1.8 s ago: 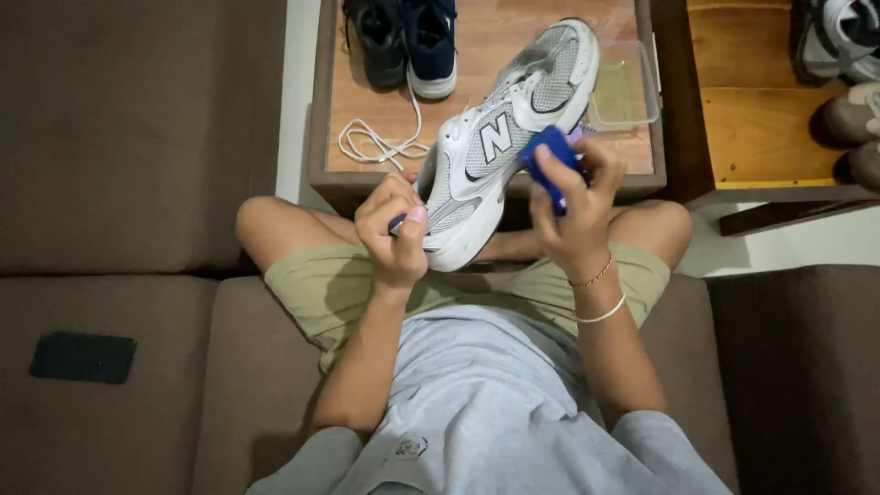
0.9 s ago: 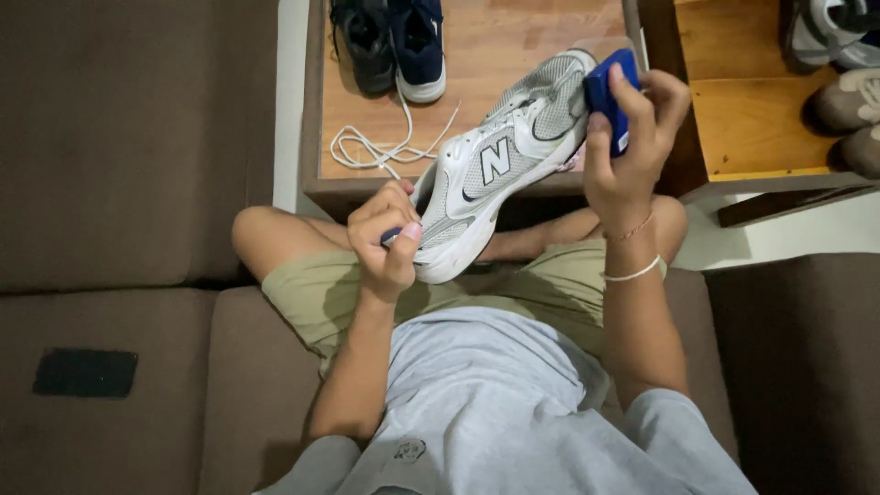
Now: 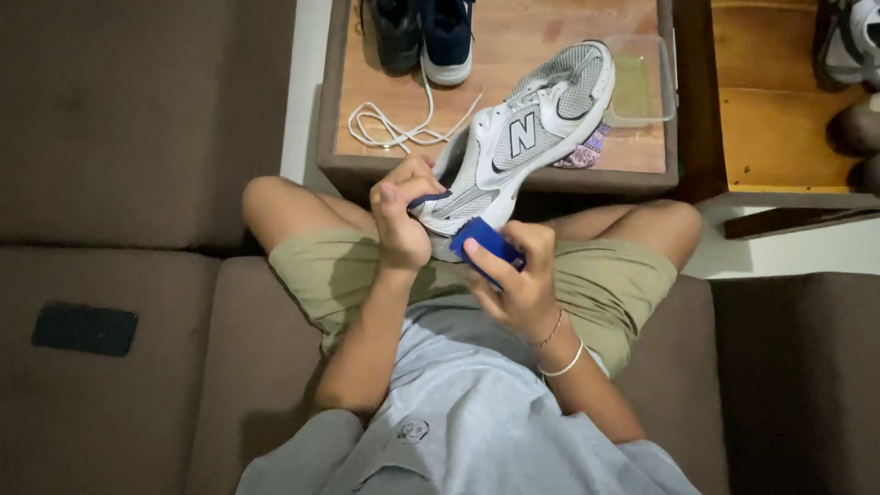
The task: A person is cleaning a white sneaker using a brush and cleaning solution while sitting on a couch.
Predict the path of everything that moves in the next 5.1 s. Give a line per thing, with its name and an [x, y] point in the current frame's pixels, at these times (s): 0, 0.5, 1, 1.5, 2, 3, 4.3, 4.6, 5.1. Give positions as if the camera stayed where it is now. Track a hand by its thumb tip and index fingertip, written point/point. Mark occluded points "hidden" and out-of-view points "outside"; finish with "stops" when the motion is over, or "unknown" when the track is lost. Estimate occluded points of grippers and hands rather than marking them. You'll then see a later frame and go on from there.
white New Balance sneaker: [520, 140] [513, 144] [500, 154] [520, 157] [531, 165] [536, 185] [537, 169] [547, 165] [559, 164]
blue cleaning brush: [488, 247] [515, 211] [531, 184] [520, 189] [533, 198] [504, 257] [574, 186] [630, 141] [678, 101]
left hand: [379, 189]/[437, 215] [392, 178]/[447, 203] [402, 171]/[453, 201] [451, 203]/[447, 224] [453, 214]/[446, 237] [448, 230]/[450, 252] [439, 229]/[442, 246] [444, 221]/[446, 242] [472, 217]/[469, 234]
right hand: [474, 268]/[467, 244] [502, 228]/[502, 199] [521, 199]/[528, 162] [504, 207]/[513, 173] [513, 212]/[528, 181] [490, 278]/[493, 246] [558, 196]/[567, 168] [611, 149]/[636, 111] [675, 104]/[701, 62]

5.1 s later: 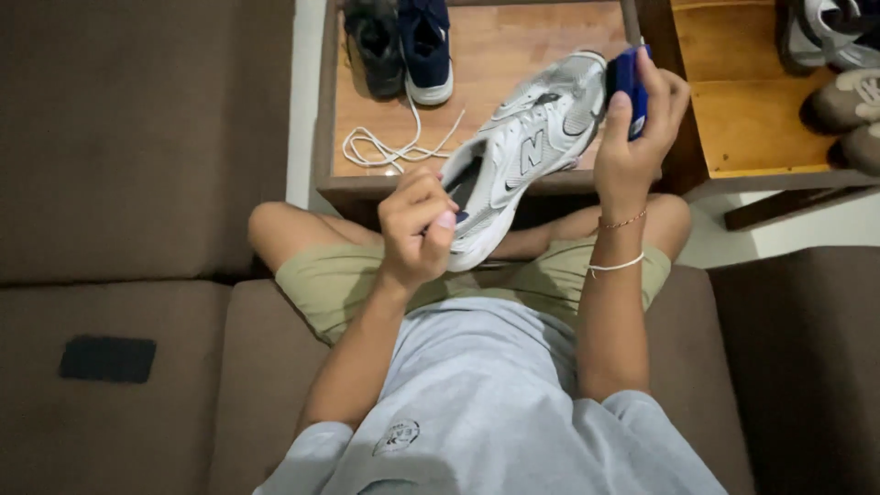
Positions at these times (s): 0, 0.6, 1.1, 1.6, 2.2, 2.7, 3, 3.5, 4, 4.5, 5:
white New Balance sneaker: [520, 154] [500, 142] [522, 153] [495, 130] [492, 129] [473, 128] [479, 119] [470, 111] [459, 119] [469, 129] [470, 130]
blue cleaning brush: [627, 91] [556, 83] [533, 192] [516, 157] [483, 205] [528, 180] [522, 160] [522, 162] [520, 146] [504, 147] [498, 153]
left hand: [445, 207]/[448, 227] [461, 233]/[444, 245] [435, 214]/[439, 232] [421, 189]/[434, 214] [408, 186]/[424, 210] [445, 145]/[457, 140] [480, 139]/[458, 99] [431, 99]/[443, 90] [404, 125]/[416, 111] [402, 140]/[412, 121] [400, 142]/[409, 123]
right hand: [625, 94]/[642, 54] [548, 104]/[538, 71] [518, 211]/[533, 176] [513, 178]/[510, 141] [476, 235]/[466, 205] [509, 196]/[515, 163] [508, 175]/[512, 139] [499, 171]/[518, 144] [499, 155]/[521, 129] [482, 160]/[500, 134] [477, 166]/[489, 140]

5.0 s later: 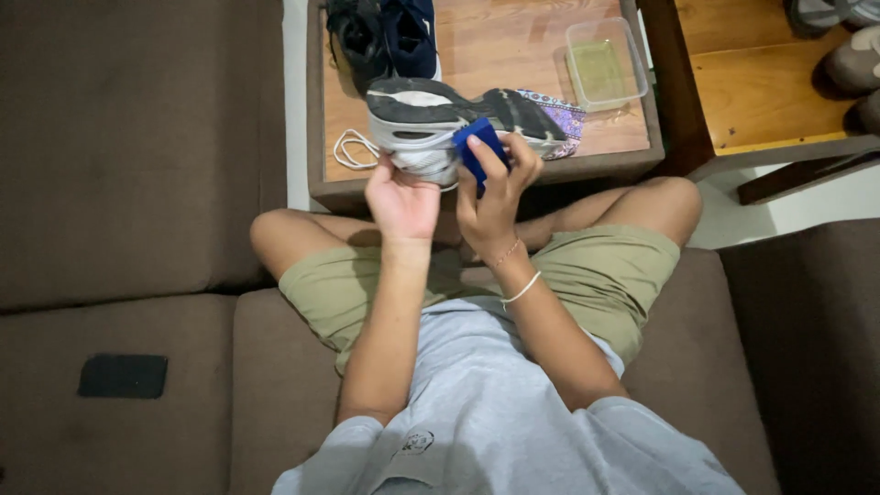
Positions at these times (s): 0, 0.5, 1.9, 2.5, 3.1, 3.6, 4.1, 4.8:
white New Balance sneaker: [457, 127] [425, 139] [457, 142] [420, 153] [425, 156] [412, 148] [418, 124] [425, 133]
blue cleaning brush: [481, 151] [632, 64] [416, 146] [505, 111] [479, 128] [579, 58] [596, 52] [449, 143]
left hand: [386, 144]/[394, 123] [357, 160]/[374, 140] [437, 171]/[422, 129] [403, 202]/[358, 153] [380, 193]/[355, 162] [382, 185]/[346, 145] [406, 180]/[347, 123] [384, 180]/[356, 156]
right hand: [461, 166]/[471, 139] [625, 71]/[641, 45] [405, 171]/[393, 132] [503, 121]/[500, 82] [482, 153]/[473, 110] [574, 67]/[586, 35] [590, 52]/[605, 31] [446, 181]/[425, 143]

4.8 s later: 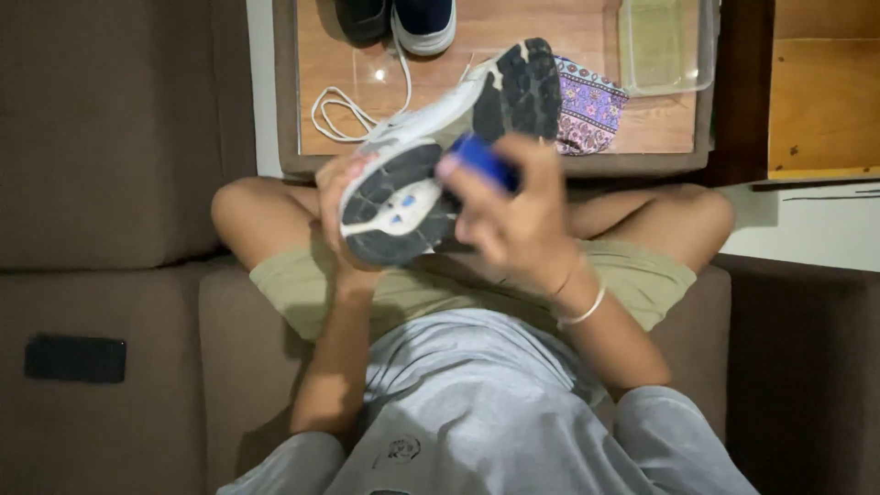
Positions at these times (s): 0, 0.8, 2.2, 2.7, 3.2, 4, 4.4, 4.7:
white New Balance sneaker: [451, 151] [453, 213] [461, 216] [458, 212] [461, 203] [458, 213] [456, 203] [437, 157]
blue cleaning brush: [481, 165] [591, 138] [520, 207] [483, 262] [485, 261] [478, 230] [505, 174] [686, 34]
left hand: [392, 213]/[356, 176] [401, 254]/[363, 228] [381, 261]/[361, 230] [381, 251]/[367, 218] [452, 276]/[390, 209] [425, 268]/[389, 217] [394, 248]/[382, 203] [424, 244]/[333, 170]
right hand: [469, 209]/[451, 166] [587, 149]/[591, 98] [505, 240]/[491, 208] [472, 291]/[461, 262] [477, 285]/[460, 251] [474, 246]/[454, 213] [498, 186]/[489, 152] [673, 39]/[698, 11]

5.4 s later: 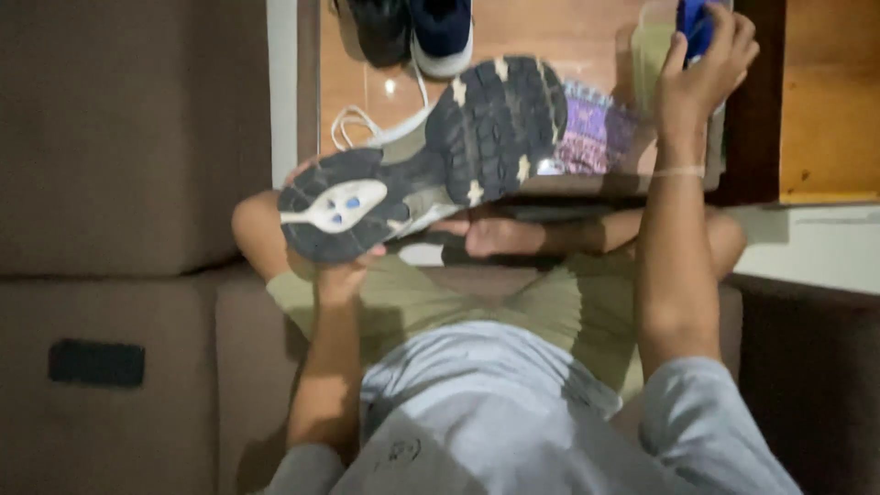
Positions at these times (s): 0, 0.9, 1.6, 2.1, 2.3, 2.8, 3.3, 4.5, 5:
white New Balance sneaker: [424, 162] [447, 190] [480, 198] [498, 222] [508, 216] [508, 221] [507, 205] [487, 189] [498, 190]
blue cleaning brush: [696, 26] [532, 220] [541, 251] [611, 242] [574, 264] [559, 266] [511, 270] [582, 237] [572, 227]
left hand: [382, 247]/[341, 195] [412, 229]/[349, 189] [402, 237]/[358, 217] [421, 235]/[386, 224] [429, 237]/[405, 217] [434, 242]/[413, 222] [433, 233]/[402, 210] [389, 223]/[375, 206] [386, 237]/[411, 204]
right hand: [685, 36]/[705, 9] [521, 244]/[505, 212] [522, 251]/[525, 243] [582, 241]/[607, 226] [550, 262]/[572, 248] [537, 263]/[555, 250] [492, 275]/[489, 265] [554, 238]/[576, 221] [551, 232]/[586, 218]

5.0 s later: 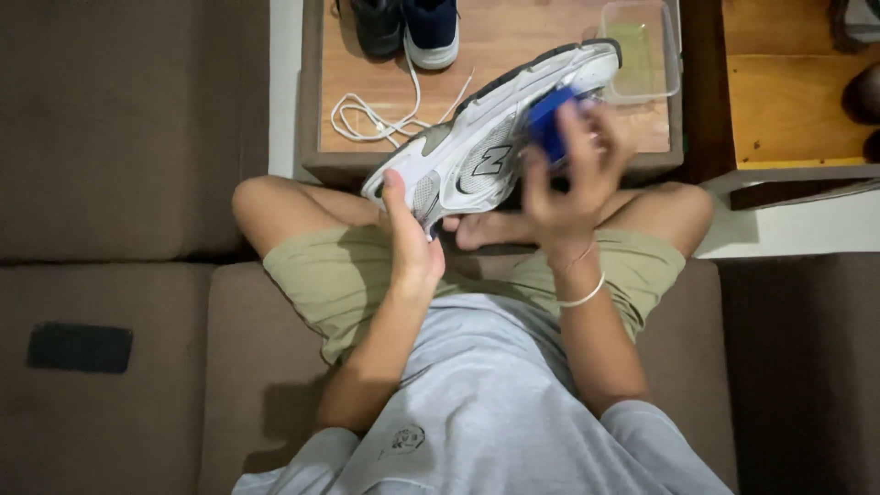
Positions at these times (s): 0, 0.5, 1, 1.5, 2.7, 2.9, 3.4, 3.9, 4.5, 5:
white New Balance sneaker: [490, 135] [448, 107] [454, 103] [469, 92] [475, 134] [471, 142] [472, 145] [490, 135] [496, 116] [475, 126]
blue cleaning brush: [557, 125] [661, 47] [647, 28] outside [474, 172] [554, 116] [594, 106] [606, 100] [493, 150] [489, 161]
left hand: [388, 175]/[410, 156] [349, 152]/[384, 129] [369, 137]/[403, 123] [381, 133]/[416, 117] [413, 166]/[369, 173] [410, 177]/[382, 165] [399, 180]/[385, 164] [393, 165]/[414, 152] [387, 155]/[433, 159] [401, 136]/[365, 143]
right hand: [539, 139]/[568, 107] [645, 62]/[683, 13] [637, 37]/[652, 10] [628, 8]/outside [464, 190]/[453, 167] [539, 125]/[550, 87] [578, 110]/[607, 73] [589, 107]/[617, 68] [476, 167]/[466, 158] [478, 176]/[463, 166]

